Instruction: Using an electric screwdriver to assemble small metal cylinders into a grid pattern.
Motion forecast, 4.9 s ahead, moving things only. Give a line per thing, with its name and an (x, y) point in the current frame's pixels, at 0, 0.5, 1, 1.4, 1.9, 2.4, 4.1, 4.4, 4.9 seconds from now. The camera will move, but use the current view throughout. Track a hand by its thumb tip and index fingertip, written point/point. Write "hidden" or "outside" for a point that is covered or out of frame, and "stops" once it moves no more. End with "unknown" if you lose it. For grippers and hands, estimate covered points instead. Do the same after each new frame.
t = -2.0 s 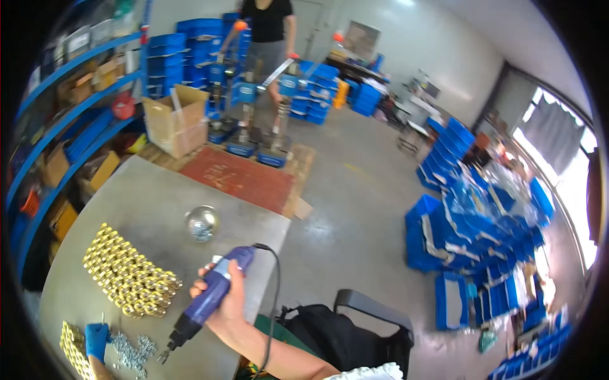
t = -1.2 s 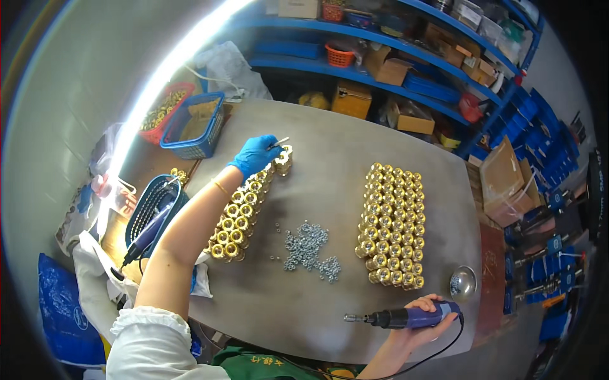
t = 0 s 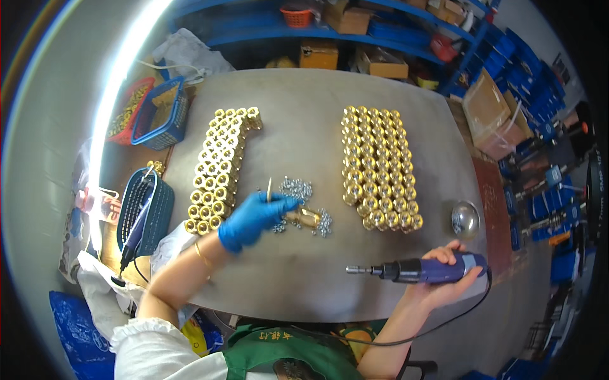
purple electric screwdriver: (426, 271) (437, 284) (431, 276) (442, 276) (436, 281) (427, 280) (412, 267) (411, 265) (412, 259)
small T-handle metal tool: (269, 194) (301, 254) (302, 251) (320, 212) (362, 195) (278, 173) (291, 166) (298, 167) (252, 103)
brass cylinder: (306, 218) (344, 273) (345, 266) (353, 235) (361, 206) (353, 208) stops
left hand: (294, 201)/(299, 206) (328, 259)/(335, 265) (330, 255)/(334, 252) (343, 230)/(321, 183) (360, 205)/(365, 189) (282, 177)/(276, 175) (292, 172)/(288, 172) (295, 175)/(291, 173) (257, 107)/(250, 106)
right hand: (481, 267)/(465, 247) (492, 287)/(477, 266) (481, 277)/(467, 260) (487, 286)/(479, 261) (485, 282)/(476, 263) (479, 279)/(468, 259) (457, 264)/(441, 249) (456, 261)/(440, 247) (457, 254)/(440, 240)

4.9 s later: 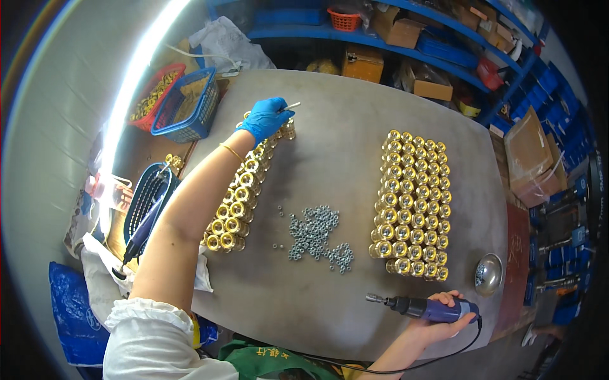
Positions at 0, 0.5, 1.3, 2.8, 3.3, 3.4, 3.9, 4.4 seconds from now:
purple electric screwdriver: (428, 309) (427, 310) (440, 340) (444, 334) (437, 328) (434, 325) (424, 320) (426, 317)
small T-handle metal tool: (288, 107) (295, 113) (321, 289) (345, 198) (359, 283) (354, 297) (357, 292) (306, 189)
brass cylinder: (288, 127) (289, 130) (359, 318) (386, 263) stops
left hand: (293, 113)/(285, 111) (296, 134)/(293, 121) (348, 299)/(352, 303) (350, 210)/(351, 202) (363, 288)/(368, 288) (360, 302)/(371, 301) (354, 298)/(369, 292) (306, 194)/(303, 196)
right hand: (474, 312)/(462, 294) (477, 312)/(463, 295) (488, 352)/(480, 333) (485, 350)/(480, 329) (487, 341)/(479, 317) (485, 339)/(476, 315) (471, 329)/(461, 306) (472, 325)/(461, 304)

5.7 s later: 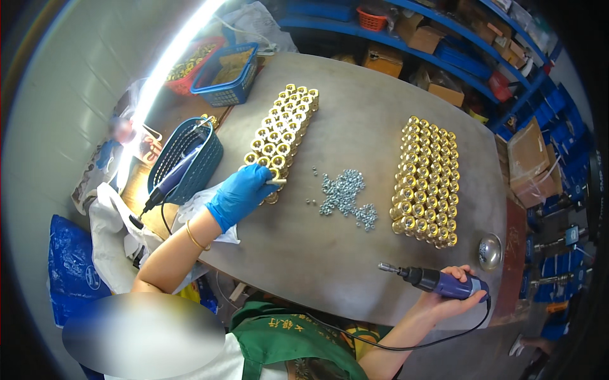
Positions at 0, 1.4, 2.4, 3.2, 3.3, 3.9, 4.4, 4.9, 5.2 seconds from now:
purple electric screwdriver: (440, 283) (439, 286) (447, 266) (457, 282) (457, 283) (448, 290) (447, 283) (437, 281) (439, 284)
small T-handle metal tool: (274, 181) (305, 238) (339, 210) (408, 111) (406, 111) (358, 176) (373, 243) (383, 252) (376, 195)
brass cylinder: (271, 187) (348, 265) (380, 235) (404, 118) stops
left hand: (275, 191)/(268, 179) (332, 252)/(338, 254) (370, 220)/(369, 214) (401, 121)/(411, 100) (404, 116)/(410, 101) (362, 183)/(363, 177) (380, 238)/(388, 241) (386, 254)/(397, 251) (377, 206)/(380, 201)
right hand: (485, 290)/(473, 271) (493, 296)/(481, 270) (494, 277)/(485, 251) (499, 293)/(495, 269) (499, 294)/(495, 270) (494, 298)/(488, 274) (492, 296)/(484, 273) (480, 289)/(471, 269) (483, 295)/(475, 274)

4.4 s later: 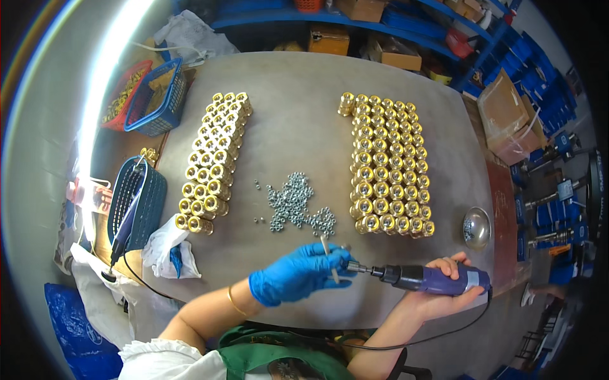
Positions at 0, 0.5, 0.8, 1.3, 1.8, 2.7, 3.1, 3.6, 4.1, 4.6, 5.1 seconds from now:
purple electric screwdriver: (428, 280) (416, 278) (421, 279) (421, 280) (421, 280) (416, 283) (408, 285) (417, 290) (418, 284) (433, 297) (440, 302)
small T-handle metal tool: (329, 258) (342, 267) (326, 199) (335, 202) (317, 195) (224, 202) (235, 222) (268, 260) (274, 255) (314, 252) (278, 232)
brass cylinder: (211, 203) (211, 203) (211, 203) (211, 203) (211, 203) (219, 208) (252, 243) (317, 284) (321, 276) (308, 264) (298, 254)
left hand: (336, 252)/(347, 251) (344, 272)/(359, 262) (330, 212)/(334, 203) (330, 210)/(328, 204) (311, 204)/(307, 198) (225, 221)/(221, 203) (248, 242)/(249, 228) (296, 268)/(302, 270) (303, 259)/(307, 266) (312, 261)/(299, 249) (300, 265)/(291, 240)
right hand: (482, 288)/(470, 262) (468, 279)/(454, 258) (472, 284)/(459, 262) (472, 284)/(460, 261) (476, 280)/(460, 259) (475, 283)/(458, 261) (471, 282)/(454, 261) (479, 293)/(462, 272) (477, 287)/(460, 265) (491, 314)/(488, 272) (499, 321)/(495, 267)

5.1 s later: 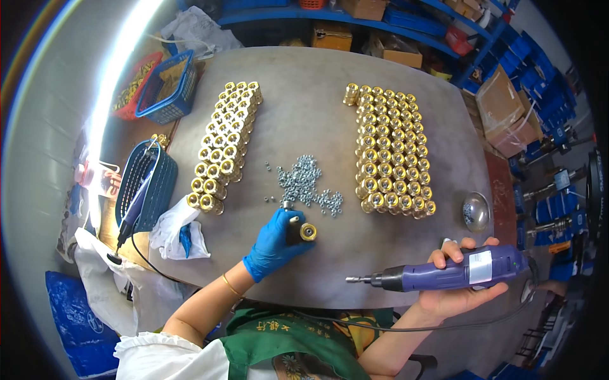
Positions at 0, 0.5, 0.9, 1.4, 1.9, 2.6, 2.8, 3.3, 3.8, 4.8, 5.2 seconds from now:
purple electric screwdriver: (445, 273) (442, 275) (441, 277) (441, 279) (446, 294) (451, 290) (450, 291) (443, 276) (454, 283) (434, 352) (421, 354)
small T-handle metal tool: (288, 211) (320, 224) (327, 220) (325, 225) (296, 228) (304, 243) (303, 243) (300, 236) (348, 97) (352, 241) (315, 171)
brass cylinder: (307, 232) (320, 233) (321, 234) (321, 237) (330, 252) (341, 266) (340, 268) (340, 259) (348, 102) hidden hidden
left hand: (309, 243)/(301, 219) (320, 245)/(328, 219) (328, 241)/(332, 219) (328, 234)/(334, 217) (321, 236)/(324, 246) (327, 250)/(333, 261) (326, 249)/(333, 264) (327, 243)/(332, 254) (348, 114)/(342, 65) (355, 250)/(356, 247) (315, 177)/(316, 170)

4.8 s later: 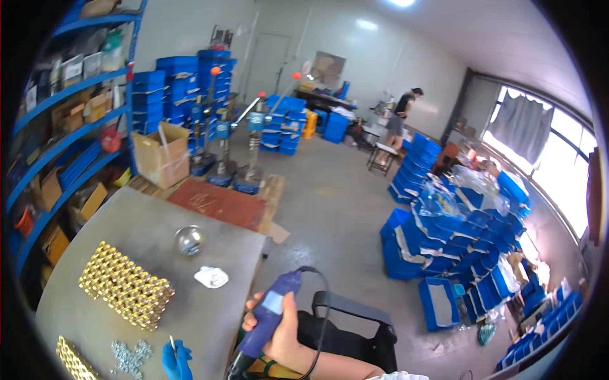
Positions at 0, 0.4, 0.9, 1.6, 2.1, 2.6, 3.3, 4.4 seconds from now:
purple electric screwdriver: (265, 321) (278, 326) (264, 325) (246, 328) (258, 327) (256, 332) (234, 321) (197, 305)
small T-handle metal tool: (173, 346) (123, 341) (127, 356) (130, 356) (128, 348) (130, 349) (133, 349) (153, 359)
left hand: (180, 347)/(180, 345) (126, 343)/(124, 339) (130, 355)/(120, 351) (129, 357)/(126, 355) (126, 349)/(122, 347) (135, 362)/(130, 357) (137, 349)/(131, 349) (147, 354)/(152, 349)
right hand: (293, 294)/(259, 300) (299, 303)/(272, 306) (279, 298)/(254, 303) (258, 297)/(231, 305) (269, 297)/(242, 306) (271, 293)/(246, 304) (242, 276)/(218, 287) (211, 260)/(187, 268)

